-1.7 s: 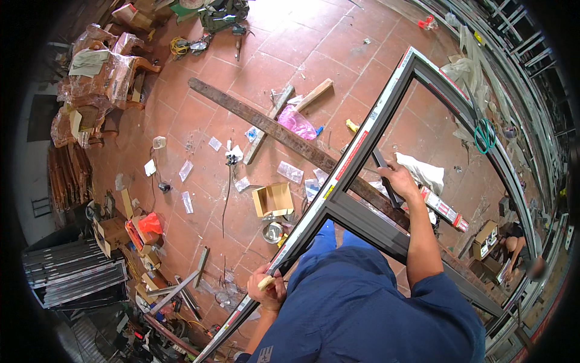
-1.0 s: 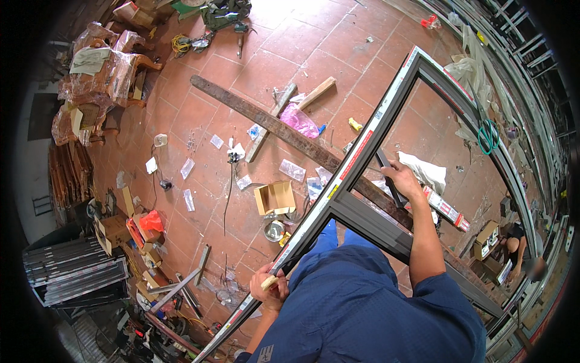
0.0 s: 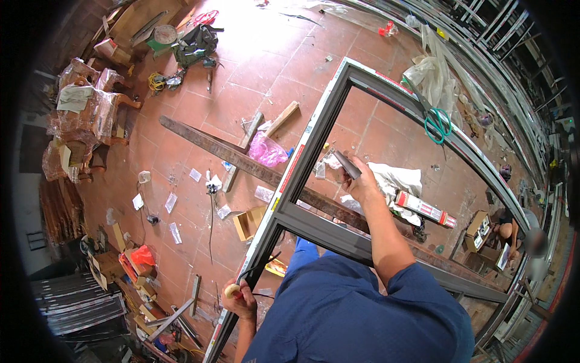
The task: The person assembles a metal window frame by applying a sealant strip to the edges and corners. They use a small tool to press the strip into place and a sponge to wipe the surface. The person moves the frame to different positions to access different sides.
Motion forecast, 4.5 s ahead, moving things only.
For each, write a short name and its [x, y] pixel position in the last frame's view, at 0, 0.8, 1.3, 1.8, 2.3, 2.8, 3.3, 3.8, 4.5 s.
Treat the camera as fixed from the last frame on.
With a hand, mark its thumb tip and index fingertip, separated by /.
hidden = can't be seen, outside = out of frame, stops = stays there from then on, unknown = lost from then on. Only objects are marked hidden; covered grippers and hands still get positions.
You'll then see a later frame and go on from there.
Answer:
dark grey metal trim strip: [348, 166] [339, 159] [333, 163] [332, 154] [335, 145] [336, 143] [332, 143] [331, 146] [327, 145]
right hand: [354, 153]/[347, 158] [343, 149]/[337, 151] [336, 152]/[328, 154] [319, 158]/[321, 159] [317, 159]/[317, 157] [317, 160]/[319, 156] [315, 160]/[314, 160] stops

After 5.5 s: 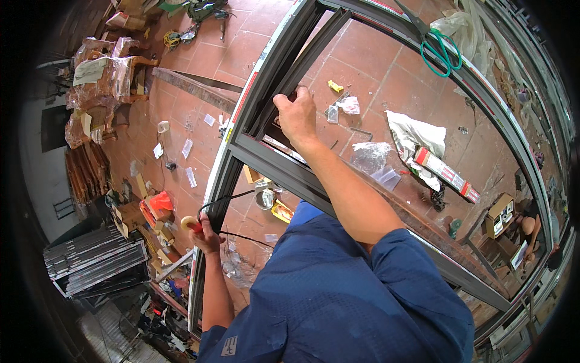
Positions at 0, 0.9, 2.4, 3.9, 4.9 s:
dark grey metal trim strip: [295, 73] [293, 73] [291, 71] [288, 60] [289, 64]
black rubber seal strip: [204, 222] [201, 222] [197, 220] [215, 220] [220, 220]
right hand: [281, 96]/[287, 94] [280, 89]/[271, 94] [265, 94]/[277, 95] [261, 84]/[278, 87] [264, 83]/[279, 90]

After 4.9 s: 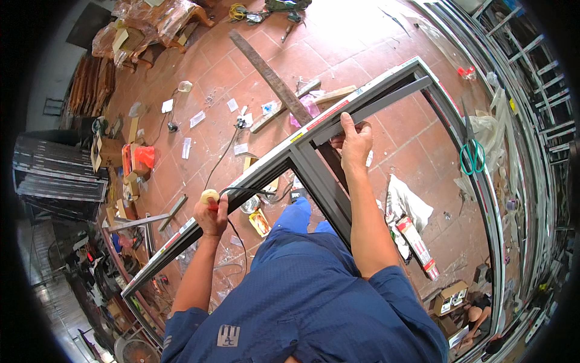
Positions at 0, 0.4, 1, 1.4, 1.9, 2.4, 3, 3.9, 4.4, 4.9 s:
dark grey metal trim strip: [372, 109] [373, 110] [372, 111] [372, 109] [374, 109] [371, 102] [368, 182] [373, 269] [376, 266] [350, 251]
red roller tool with cream wheel: [212, 205] [214, 204] [215, 204] [214, 202] [216, 203] [218, 201] [182, 211] [176, 198] [174, 193] [212, 195]
black rubber seal strip: [223, 205] [225, 205] [226, 204] [225, 202] [227, 203] [231, 198] [192, 204] [163, 262] stops
left hand: [224, 195]/[218, 202] [225, 196]/[220, 199] [225, 195]/[219, 202] [225, 194]/[219, 198] [225, 196]/[219, 198] [228, 193]/[221, 197] [182, 190]/[187, 202] [186, 192]/[184, 188] [173, 198]/[172, 191] [215, 203]/[210, 193]
right hand: [347, 112]/[349, 123] [346, 113]/[349, 124] [345, 116]/[346, 125] [344, 115]/[347, 126] [345, 116]/[348, 125] [355, 118]/[351, 116] [350, 222]/[356, 202] [333, 292]/[339, 283] [339, 291]/[351, 280] [324, 284]/[330, 278]

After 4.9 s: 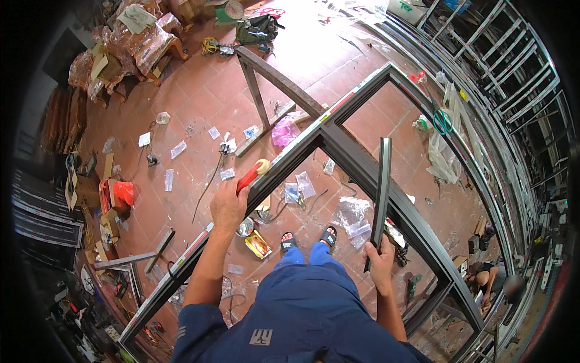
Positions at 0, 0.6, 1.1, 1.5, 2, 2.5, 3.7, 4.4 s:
dark grey metal trim strip: [382, 204] [344, 221] [304, 264] [292, 280] [282, 285] [250, 251] [210, 159] [194, 149]
left hand: [248, 190]/[240, 181] [254, 197]/[245, 182] [306, 274]/[311, 261] [298, 289]/[287, 281] [280, 297]/[270, 291] [257, 243]/[254, 247] [212, 155]/[215, 157] [191, 145]/[198, 145]
right hand: [369, 243]/[371, 238] [353, 266]/[357, 261] [330, 288]/[323, 273] [334, 274]/[328, 273] [315, 291]/[315, 288] [294, 289]/[302, 281] [267, 220]/[274, 222] [270, 83]/[272, 72]

